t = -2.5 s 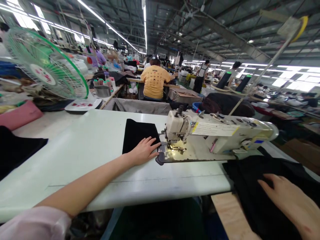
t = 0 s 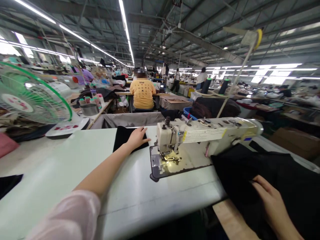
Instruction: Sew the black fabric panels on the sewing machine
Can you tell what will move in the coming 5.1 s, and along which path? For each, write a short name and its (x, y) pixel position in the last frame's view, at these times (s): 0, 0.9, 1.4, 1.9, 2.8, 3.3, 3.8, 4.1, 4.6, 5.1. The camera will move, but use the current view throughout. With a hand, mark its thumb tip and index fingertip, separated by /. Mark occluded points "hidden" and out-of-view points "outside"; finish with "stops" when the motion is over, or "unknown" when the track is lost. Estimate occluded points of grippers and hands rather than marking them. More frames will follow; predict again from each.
black fabric panel: (260, 183) (192, 230) (191, 183) outside (158, 210) (153, 223) (158, 221) (159, 213) (170, 191) (169, 194)
left hand: (149, 140)/(147, 134) (163, 163)/(158, 165) unknown
right hand: (245, 181)/(248, 183) (210, 193)/(200, 184) (310, 186)/(301, 170) (205, 233)/(199, 231) (180, 175)/(185, 178) (195, 174)/(193, 169) (198, 173)/(198, 168) (197, 173)/(198, 169) (198, 170)/(198, 169) (199, 172)/(203, 168)

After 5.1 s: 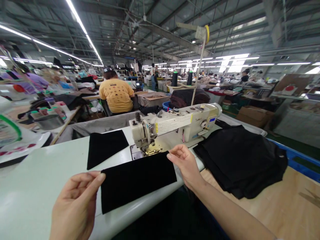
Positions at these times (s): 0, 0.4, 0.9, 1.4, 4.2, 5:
black fabric panel: (139, 180) (107, 178) (129, 200) (132, 189) (112, 146) (112, 146)
black fabric panel: (241, 160) (241, 160) (241, 160) (241, 160) (237, 158) (195, 195)
left hand: (107, 180)/(91, 183) (96, 149)/(85, 150) (141, 162)/(140, 161) (141, 155)/(141, 153) (125, 172)/(132, 161) (178, 172)/(179, 165)
right hand: (168, 156)/(173, 153) (153, 194)/(155, 181) (159, 205)/(154, 212) (159, 196)/(154, 200) (227, 143)/(226, 147) (186, 177)/(186, 178)

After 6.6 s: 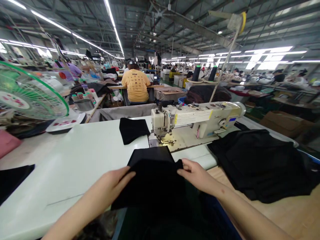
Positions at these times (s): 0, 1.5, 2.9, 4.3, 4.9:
black fabric panel: (153, 177) (152, 163) (132, 175) (147, 163) (145, 146)
left hand: (134, 167)/(128, 171) (132, 149)/(130, 150) (135, 129)/(133, 128) (162, 158)/(163, 158) (161, 160)/(165, 158)
right hand: (178, 171)/(175, 172) (182, 147)/(182, 146) (167, 194)/(169, 189) (174, 180)/(168, 180) (168, 159)/(163, 157)

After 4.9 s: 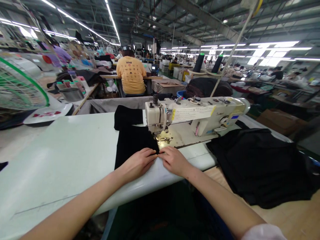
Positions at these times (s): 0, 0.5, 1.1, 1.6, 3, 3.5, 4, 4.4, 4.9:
black fabric panel: (135, 147) (131, 131) (116, 127) (122, 124) stops
black fabric panel: (262, 165) (262, 165) (246, 157) (259, 159) hidden (147, 233) (140, 192) (138, 168) (150, 183)
left hand: (154, 161)/(159, 158) (150, 143)/(154, 142) (139, 139)/(141, 131) (150, 160)/(156, 152) (125, 106)/(125, 120) unknown
right hand: (163, 159)/(157, 158) (160, 147)/(155, 145) (237, 157)/(238, 158) (261, 143)/(265, 148) (197, 123)/(195, 126) (223, 217)/(204, 229) (163, 170)/(167, 180) (152, 150)/(152, 152) (178, 156)/(178, 154)

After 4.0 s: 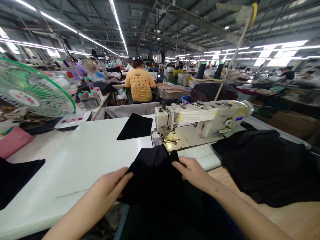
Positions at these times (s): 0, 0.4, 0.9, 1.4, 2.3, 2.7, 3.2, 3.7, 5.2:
black fabric panel: (154, 179) (150, 163) (163, 168) (167, 159) (164, 159) (170, 155) (173, 157) (138, 163) (148, 156)
right hand: (172, 164)/(175, 173) (161, 148)/(161, 151) (185, 151)/(185, 150) (195, 146)/(192, 143) (195, 147)/(195, 147) (197, 143)/(198, 145) (198, 144)/(203, 147) (175, 189)/(178, 181) (176, 177)/(169, 176)

